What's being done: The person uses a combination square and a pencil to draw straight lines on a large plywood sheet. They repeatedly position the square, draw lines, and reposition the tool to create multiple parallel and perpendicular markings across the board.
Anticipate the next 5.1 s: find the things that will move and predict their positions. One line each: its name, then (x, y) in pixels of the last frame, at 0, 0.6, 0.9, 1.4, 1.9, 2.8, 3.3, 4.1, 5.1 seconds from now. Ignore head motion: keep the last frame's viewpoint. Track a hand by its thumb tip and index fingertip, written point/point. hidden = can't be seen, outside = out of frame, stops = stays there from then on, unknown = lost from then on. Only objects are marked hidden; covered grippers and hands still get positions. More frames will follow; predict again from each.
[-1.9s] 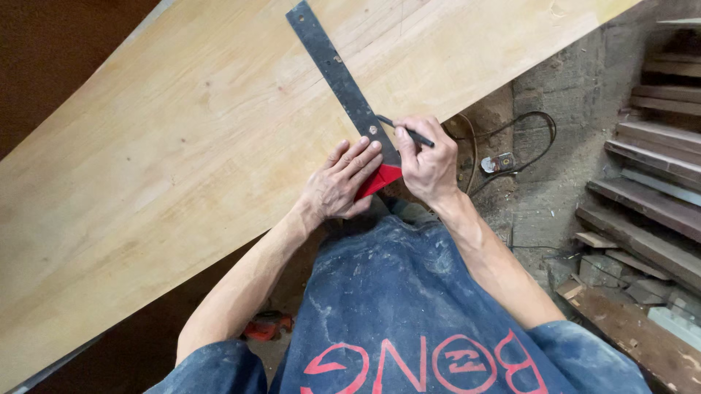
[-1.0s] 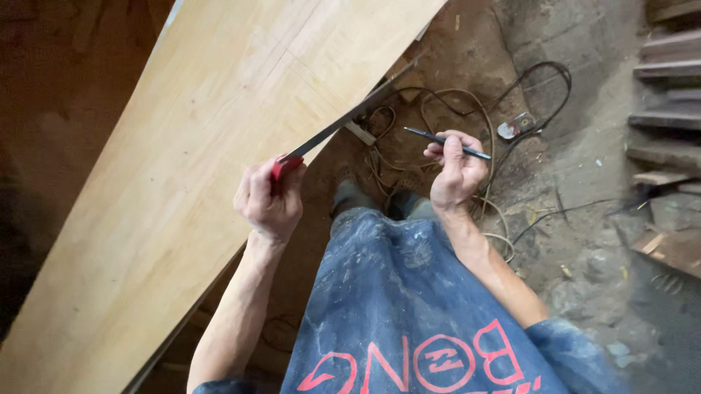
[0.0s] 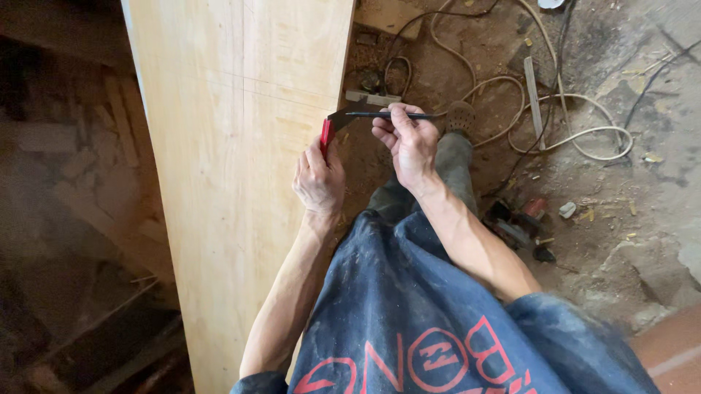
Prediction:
metal square with red handle: (334, 123) (334, 121) (334, 121) (335, 121) (336, 119) (336, 110) (333, 115) (285, 106) (296, 98)
black pencil: (392, 114) (386, 113) (385, 113) (383, 111) (398, 103) (394, 102) (393, 103) (419, 176) (393, 133)
left hand: (331, 141)/(321, 135) (331, 144)/(321, 137) (331, 142)/(320, 137) (331, 142)/(322, 138) (332, 142)/(322, 135) (335, 131)/(324, 126) (335, 126)/(325, 123) (370, 180)/(355, 172) (359, 163)/(334, 117)
right hand: (399, 109)/(393, 108) (396, 108)/(388, 107) (392, 107)/(386, 106) (382, 106)/(376, 105) (404, 96)/(398, 95) (400, 94)/(396, 95) (405, 89)/(394, 96) (377, 174)/(401, 182) (365, 125)/(380, 142)

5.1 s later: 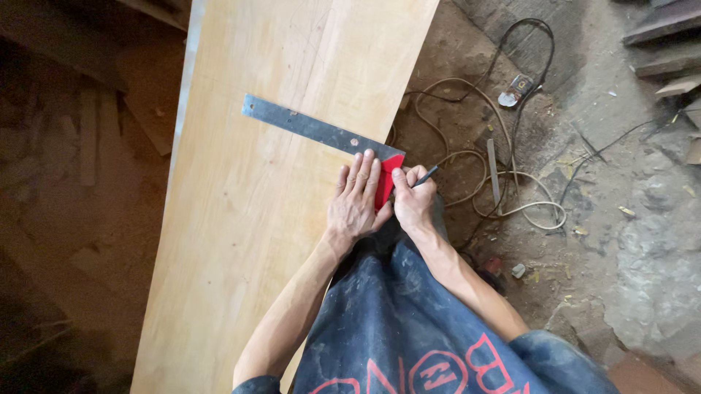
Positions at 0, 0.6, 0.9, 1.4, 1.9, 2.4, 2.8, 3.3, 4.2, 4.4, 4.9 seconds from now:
metal square with red handle: (340, 138) (339, 139) (339, 139) (338, 138) (328, 132) (312, 125) (333, 132) (322, 185) (312, 149) (271, 117) (189, 84)
black pencil: (422, 180) (424, 181) (424, 181) (424, 177) (382, 135) (313, 105) (442, 143) (407, 179) (450, 127) (444, 95) outside
left hand: (389, 202)/(374, 159) (388, 202)/(374, 159) (388, 202)/(374, 159) (389, 202)/(375, 159) (388, 200)/(375, 157) (392, 201)/(377, 157) (390, 199)/(376, 155) (386, 209)/(364, 201) (365, 187)/(349, 176) (333, 150)/(317, 142) (256, 111)/(239, 107)
right hand: (396, 170)/(410, 186) (397, 171)/(410, 187) (396, 171)/(410, 188) (405, 164)/(410, 176) (373, 135)/(372, 130) (307, 106)/(302, 101) (429, 143)/(428, 141) (384, 205)/(399, 201) (442, 127)/(433, 129) (429, 104)/(426, 97) outside

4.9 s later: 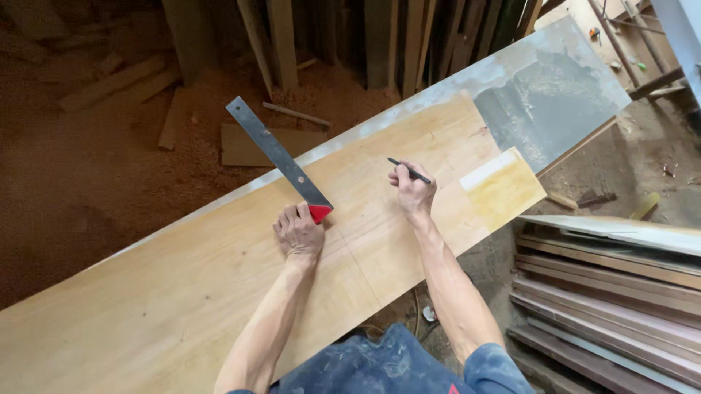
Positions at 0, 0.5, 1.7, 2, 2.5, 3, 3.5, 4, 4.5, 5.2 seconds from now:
metal square with red handle: (289, 167) (291, 174) (290, 172) (286, 176) (233, 363) outside outside (112, 355) (64, 324) (65, 308)
black pencil: (409, 171) (395, 153) (407, 168) (380, 233) (327, 311) (351, 360) (307, 367) (235, 327) (160, 330) (139, 322)
left hand: (313, 216)/(305, 206) (313, 220)/(307, 209) (315, 218)/(305, 206) (311, 223)/(304, 214) (285, 391)/outside outside outside (49, 391)/(40, 378) (30, 293)/(42, 270) (57, 289)/(68, 276)
right hand: (402, 165)/(400, 161) (383, 146)/(385, 146) (393, 163)/(392, 163) (373, 226)/(362, 239) (318, 320)/(329, 335) (347, 373)/(357, 377) (302, 381)/(319, 385) (212, 329)/(221, 344) (147, 332)/(145, 348) (135, 313)/(144, 309)

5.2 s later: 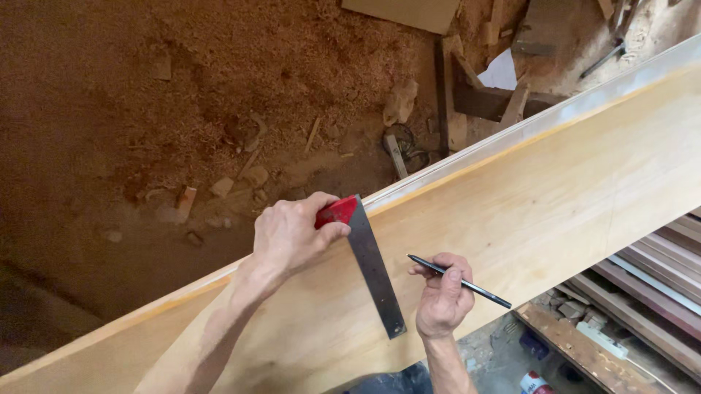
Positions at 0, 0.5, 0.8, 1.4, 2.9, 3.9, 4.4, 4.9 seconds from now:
metal square with red handle: (367, 254) (341, 259) (352, 263) (350, 258) (348, 253) (356, 260) (361, 259) (361, 253)
black pencil: (459, 281) (460, 289) (434, 289) (394, 278) (424, 369) (423, 253) (410, 278) (401, 273)
left hand: (347, 229)/(336, 204) (309, 234)/(301, 210) (323, 240)/(317, 217) (322, 237)/(318, 215) (317, 234)/(308, 206) (323, 230)/(315, 206) (332, 229)/(327, 206) (332, 230)/(325, 207)
right hand: (456, 272)/(440, 259) (455, 280)/(442, 270) (422, 279)/(416, 270) (383, 268)/(383, 256) (413, 359)/(413, 351) (409, 247)/(407, 235) (401, 273)/(396, 261) (394, 269)/(394, 256)

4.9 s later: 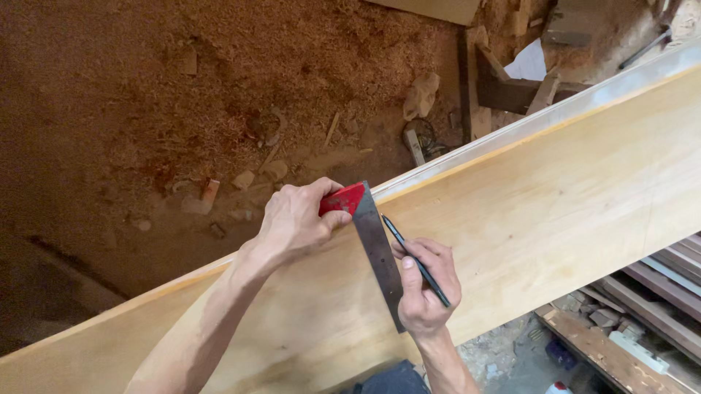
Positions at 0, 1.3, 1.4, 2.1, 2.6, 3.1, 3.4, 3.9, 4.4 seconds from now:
metal square with red handle: (376, 241) (374, 239) (374, 239) (372, 233) (367, 226) (340, 290) (375, 312) (391, 316) (390, 315)
black pencil: (416, 262) (415, 257) (414, 254) (444, 352) (432, 295) (471, 332) (424, 353) (418, 347) (418, 355)
left hand: (347, 217)/(341, 194) (348, 217)/(335, 196) (348, 217)/(336, 195) (342, 207)/(329, 185) (339, 203)/(327, 179) (357, 322)/(327, 324) (398, 359)/(392, 360) (386, 386)/(405, 361) (383, 380)/(400, 356)
right hand: (409, 257)/(409, 244) (411, 254)/(410, 241) (408, 250)/(408, 238) (437, 347)/(437, 340) (425, 288)/(421, 286) (483, 325)/(450, 304) (401, 356)/(402, 357) (395, 343)/(404, 358) (395, 349)/(405, 366)

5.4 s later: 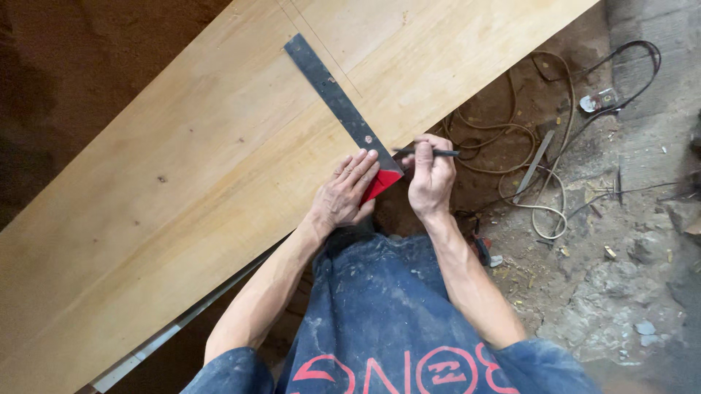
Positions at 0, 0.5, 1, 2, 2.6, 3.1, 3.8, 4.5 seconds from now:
metal square with red handle: (348, 116) (349, 114) (357, 109) (357, 108) (384, 198) (416, 146) (407, 139) (386, 183)
black pencil: (426, 151) (402, 149) (443, 162) (443, 178) (409, 217) (403, 150) (375, 151) (409, 185)
large plywood sheet: (268, 126) (268, 126) (268, 126) (268, 126) (268, 126) (268, 126) (308, 105) (279, 147)
left hand: (372, 201)/(376, 163) (373, 200)/(376, 162) (380, 194)/(384, 156) (378, 192)/(383, 155) (348, 226)/(343, 219) (255, 85)/(224, 60) (235, 79)/(201, 57) (371, 194)/(360, 186)
right hand: (425, 145)/(416, 144) (398, 148)/(396, 142) (442, 159)/(438, 154) (442, 170)/(442, 168) (430, 199)/(405, 202) (374, 144)/(388, 157) (354, 153)/(368, 164) (402, 177)/(391, 183)

